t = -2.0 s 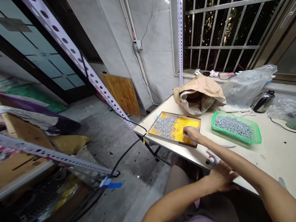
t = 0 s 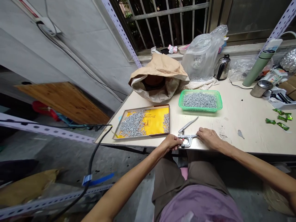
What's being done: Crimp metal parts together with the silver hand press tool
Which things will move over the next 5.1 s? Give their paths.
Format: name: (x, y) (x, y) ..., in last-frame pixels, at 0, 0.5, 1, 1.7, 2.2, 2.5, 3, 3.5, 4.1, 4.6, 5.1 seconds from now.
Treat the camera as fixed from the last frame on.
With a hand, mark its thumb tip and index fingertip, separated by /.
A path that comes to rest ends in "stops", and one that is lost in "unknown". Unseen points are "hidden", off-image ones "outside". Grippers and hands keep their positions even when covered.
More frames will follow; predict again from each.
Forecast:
silver hand press tool: (189, 136) (189, 136) (189, 136) (190, 136) (195, 132) (196, 132) (194, 132) (196, 132) (190, 135) (188, 137) (188, 136)
left hand: (184, 141)/(179, 145) (185, 141)/(181, 146) (184, 142)/(181, 146) (182, 141)/(180, 146) (196, 137)/(197, 123) (195, 135)/(196, 127) (193, 133)/(193, 132) (197, 139)/(197, 127) (205, 161)/(202, 144) (175, 138)/(177, 135) (143, 125)/(142, 126)
right hand: (197, 136)/(199, 137) (199, 136)/(199, 138) (196, 139)/(195, 130) (198, 138)/(198, 129) (199, 136)/(197, 126) (202, 132)/(199, 122) (200, 129)/(200, 131) (200, 139)/(198, 127) (182, 140)/(184, 141) (186, 96)/(185, 95) (193, 131)/(192, 130)

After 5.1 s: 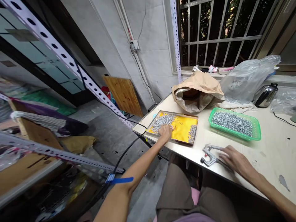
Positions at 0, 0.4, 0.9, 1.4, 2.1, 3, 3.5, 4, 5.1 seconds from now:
silver hand press tool: (214, 157) (215, 155) (216, 158) (214, 157) (215, 157) (213, 154) (214, 156) (221, 157) (216, 156)
small silver metal pin: hidden (184, 137) (206, 158) (206, 159) (205, 161) (205, 160) (205, 161) hidden (205, 159)
left hand: (172, 128)/(170, 129) (185, 137)/(183, 139) (208, 157)/(205, 158) (208, 159)/(206, 161) (207, 162)/(203, 163) (208, 162)/(204, 164) (208, 161)/(203, 164) (220, 162)/(222, 148) (234, 185)/(235, 170)
right hand: (221, 153)/(219, 152) (220, 159)/(220, 163) (224, 160)/(223, 163) (221, 160)/(221, 163) (220, 160)/(218, 160) (215, 154)/(217, 143) (220, 162)/(217, 146) (221, 164)/(220, 147) (229, 153)/(228, 151)

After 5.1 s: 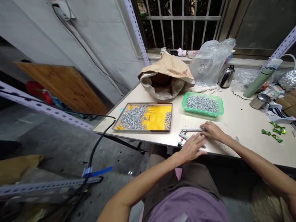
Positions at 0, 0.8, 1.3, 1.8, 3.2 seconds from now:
left hand: (205, 153)/(206, 142) (208, 154)/(206, 141) (167, 123)/(169, 123) (145, 118)/(146, 119) (159, 115)/(160, 116)
right hand: (200, 130)/(200, 128) (175, 126)/(175, 128) (195, 114)/(195, 112) (194, 138)/(194, 134) (196, 142)/(193, 133)

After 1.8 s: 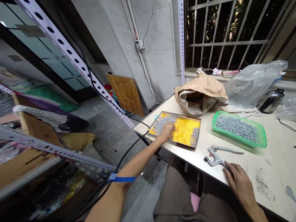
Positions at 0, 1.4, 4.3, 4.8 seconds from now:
left hand: (174, 129)/(174, 131) (188, 130)/(189, 131) unknown

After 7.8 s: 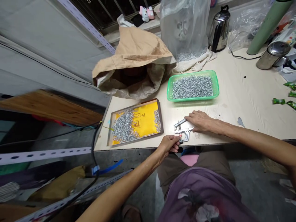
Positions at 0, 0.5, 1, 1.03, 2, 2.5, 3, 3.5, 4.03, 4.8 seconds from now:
silver hand press tool: (186, 129) (189, 128) (193, 127) (193, 126) (186, 127) (186, 129) (183, 128) (186, 127) stops
small silver metal pin: hidden hidden hidden hidden hidden hidden hidden (175, 131) (178, 132) (177, 137)
left hand: (182, 136)/(179, 142) (190, 131)/(190, 120) (193, 130)/(195, 122) (194, 130)/(194, 124) (206, 142)/(203, 130) (158, 125)/(161, 121) (135, 121)/(138, 123) (176, 132)/(175, 133) (180, 132)/(176, 136) (182, 138)/(176, 140)
right hand: (193, 130)/(186, 119) (194, 130)/(186, 117) (198, 130)/(197, 122) (198, 130)/(198, 123) (178, 132)/(177, 132) (171, 87)/(169, 86) (189, 127)/(187, 123) (196, 132)/(195, 131) (196, 132)/(195, 131) (196, 132)/(196, 133)

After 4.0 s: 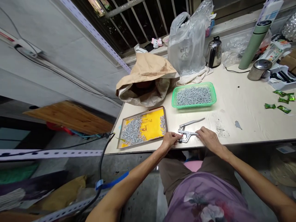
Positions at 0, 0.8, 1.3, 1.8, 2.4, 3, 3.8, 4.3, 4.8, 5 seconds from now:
small silver metal pin: (181, 136) (181, 139) (181, 142) (182, 142) (182, 142) (182, 143) hidden hidden hidden (178, 139)
left hand: (183, 135)/(180, 139) (185, 140)/(180, 142) (186, 143)/(179, 146) (187, 143)/(179, 145) (187, 143)/(179, 145) (188, 143)/(181, 145) (190, 139)/(189, 130) (192, 136)/(190, 130) (192, 135)/(190, 128) (196, 139)/(195, 129)
right hand: (197, 135)/(197, 134) (198, 135)/(198, 136) (197, 131)/(197, 132) (193, 118)/(192, 121) (195, 120)/(196, 125) (196, 141)/(199, 127) (196, 136)/(196, 128) (195, 133)/(194, 129) (195, 133)/(192, 127) (193, 122)/(191, 119)

